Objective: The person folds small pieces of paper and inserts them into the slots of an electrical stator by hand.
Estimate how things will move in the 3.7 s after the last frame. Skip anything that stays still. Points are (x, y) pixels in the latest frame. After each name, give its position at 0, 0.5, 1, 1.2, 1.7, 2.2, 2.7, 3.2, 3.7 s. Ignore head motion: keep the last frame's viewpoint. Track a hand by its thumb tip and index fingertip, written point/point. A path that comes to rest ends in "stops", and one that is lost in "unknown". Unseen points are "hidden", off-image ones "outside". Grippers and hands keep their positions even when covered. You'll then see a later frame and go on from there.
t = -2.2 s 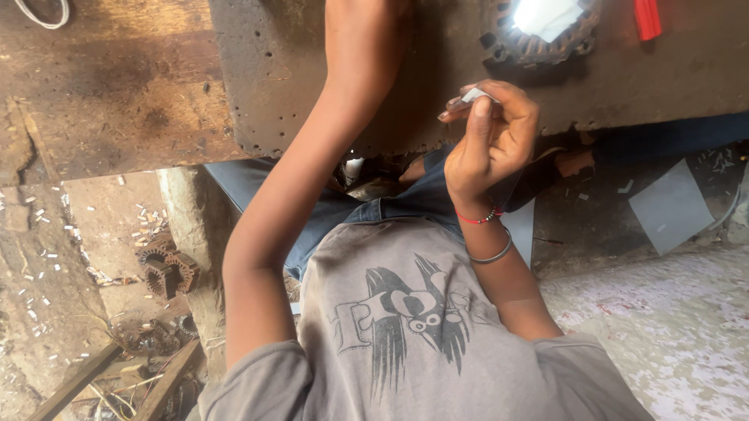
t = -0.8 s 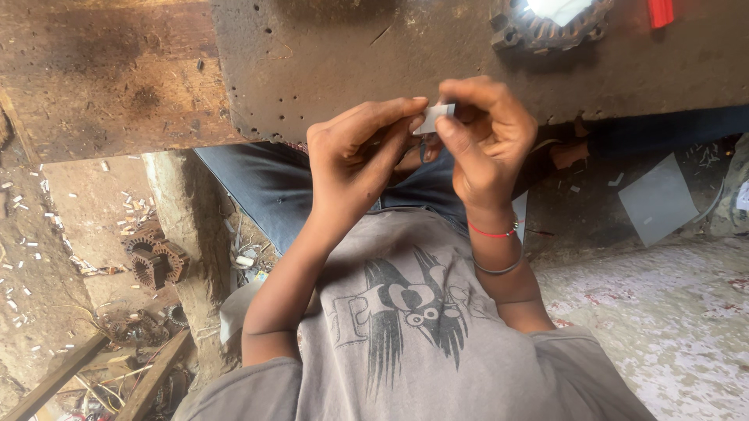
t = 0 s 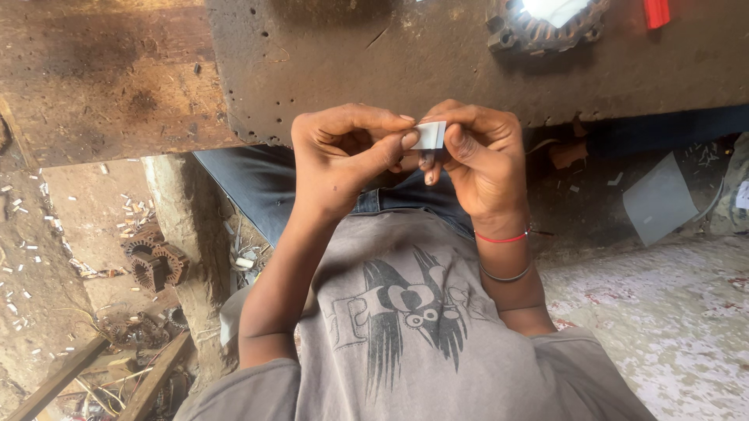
small folded white paper template: (427, 136) (435, 115) (478, 68) (485, 66) (436, 128) hidden hidden hidden hidden
small insulation paper piece: (434, 136) (416, 116) hidden hidden hidden hidden hidden hidden hidden
small insulation paper piece: outside outside outside outside (429, 119) (425, 133) (427, 135) (425, 141) (427, 151)
left hand: (402, 140)/(404, 123) (403, 124)/(408, 97) (376, 14)/outside (454, 62)/outside (407, 127)/(414, 104) (412, 136)/(411, 113) (405, 145)/(409, 127) (409, 148)/(413, 127) (410, 157)/(417, 132)
right hand: (455, 126)/(436, 125) (440, 117)/(442, 101) (486, 71)/(489, 61) (493, 73)/(496, 63) (453, 120)/(457, 117) (438, 134)/(442, 122) (433, 133)/(440, 118) (438, 133)/(445, 124) (442, 143)/(445, 140)

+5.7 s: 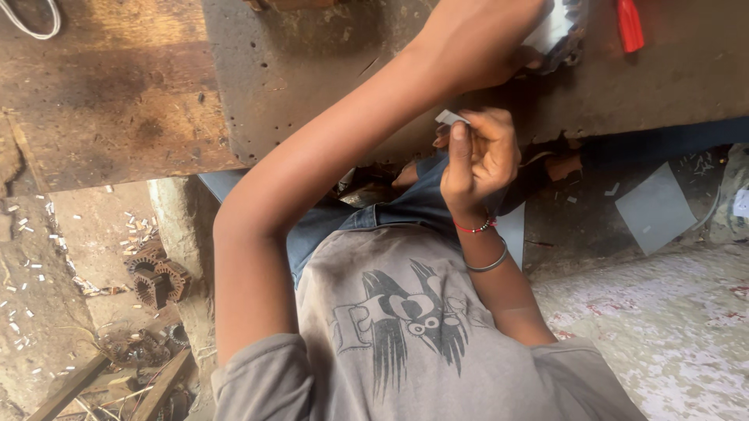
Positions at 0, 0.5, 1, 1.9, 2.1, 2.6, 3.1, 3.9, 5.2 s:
small folded white paper template: (451, 118) (452, 117) (454, 116) (405, 164) hidden hidden hidden (402, 178) (455, 102)
small insulation paper piece: hidden hidden hidden (407, 155) (413, 158) (406, 163) (406, 170) (409, 180) hidden
right hand: (460, 118)/(466, 108) (461, 123)/(468, 114) (461, 119)/(465, 110) (418, 165)/(421, 159) (420, 160)/(425, 144) (417, 159)/(416, 148) (417, 163)/(417, 153) (428, 166)/(409, 166) (462, 111)/(466, 99)

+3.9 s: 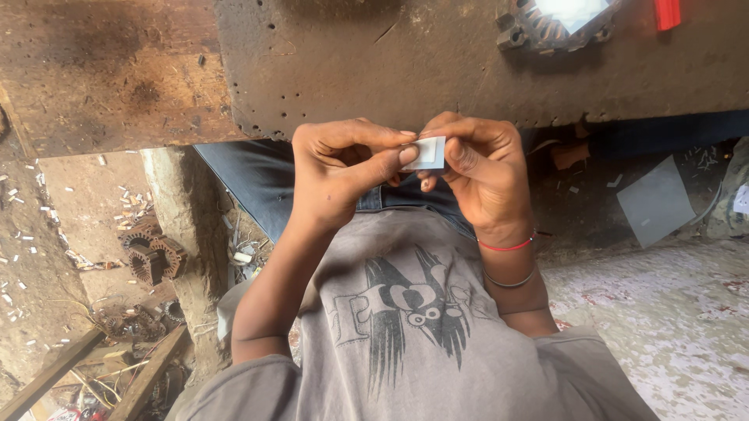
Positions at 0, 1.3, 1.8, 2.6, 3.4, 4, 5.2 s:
small folded white paper template: (424, 152) (485, 71) (449, 132) hidden hidden (440, 150) (484, 62)
small insulation paper piece: hidden hidden (421, 128) (442, 141) (443, 153) (446, 155) hidden
left hand: (403, 156)/(406, 137) (454, 5)/outside (404, 142)/(414, 114) (424, 144)/(426, 125) (423, 163)/(429, 137) (422, 153)/(419, 137) outside
right hand: (454, 139)/(432, 138) (491, 81)/(497, 68) (469, 133)/(469, 124) (455, 138)/(461, 124) (454, 145)/(455, 143) (471, 143)/(450, 139) (489, 70)/(498, 57)

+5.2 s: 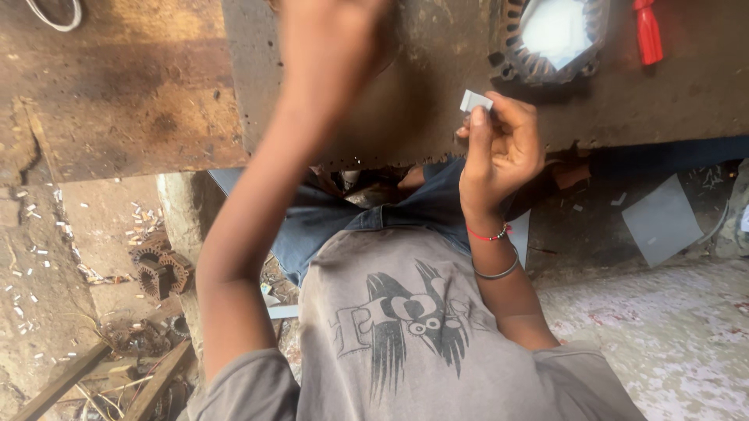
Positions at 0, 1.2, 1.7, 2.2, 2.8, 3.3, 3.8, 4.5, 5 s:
small folded white paper template: (475, 102) hidden hidden hidden (435, 186) (442, 144) (489, 111) (515, 125) (517, 123)
small insulation paper piece: hidden (434, 170) (432, 179) (435, 192) (438, 189) (420, 152) hidden hidden hidden
left hand: (378, 24)/outside (419, 175)/(422, 153) (413, 181)/(419, 160) (420, 200)/(427, 180) (415, 192)/(417, 177) (409, 149)/(410, 126) (356, 18)/outside (544, 57)/(558, 37) unknown
right hand: (479, 108)/(488, 97) (446, 163)/(456, 155) (444, 173)/(449, 165) (444, 185)/(450, 183) (458, 185)/(442, 179) (455, 143)/(457, 128) (493, 118)/(502, 105) (519, 127)/(535, 118) (524, 114)/(542, 104)

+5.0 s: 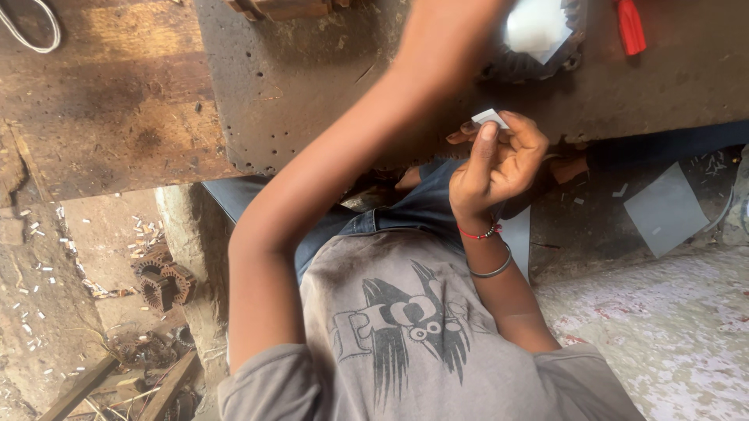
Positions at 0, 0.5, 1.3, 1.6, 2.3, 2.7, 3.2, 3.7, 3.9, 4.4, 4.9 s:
small folded white paper template: (489, 119) (482, 120) (411, 155) hidden hidden hidden hidden (402, 189) (404, 187) (406, 136) (450, 102)
small insulation paper piece: hidden hidden (397, 165) (407, 167) (407, 176) (404, 178) (404, 190) (408, 192) (409, 190) (385, 148) hidden
right hand: (496, 109)/(513, 98) (491, 112)/(505, 102) (412, 163)/(421, 151) (414, 166)/(418, 151) (416, 172)/(415, 157) (418, 172)/(418, 162) (413, 179)/(416, 177) (430, 181)/(411, 180) (425, 183)/(413, 176) (422, 135)/(422, 127) (457, 109)/(462, 93)

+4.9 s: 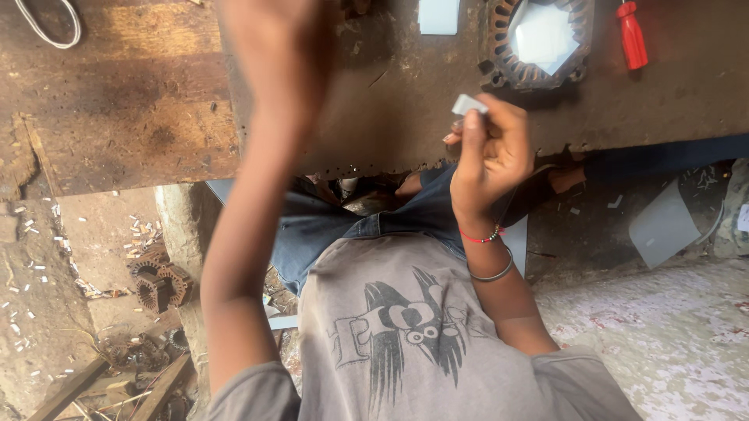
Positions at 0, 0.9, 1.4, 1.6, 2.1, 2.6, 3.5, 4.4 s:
small folded white paper template: (468, 105) (435, 176) hidden hidden hidden hidden hidden hidden
small insulation paper piece: hidden (422, 172) (428, 179) (427, 184) (426, 187) (423, 189) (421, 191) (417, 189)
right hand: (475, 112)/(481, 96) (450, 173)/(452, 169) (438, 177)/(442, 164) (439, 177)/(442, 168) (437, 179)/(439, 171) (436, 181)/(437, 177) (432, 187)/(427, 186) (434, 184)/(420, 179)

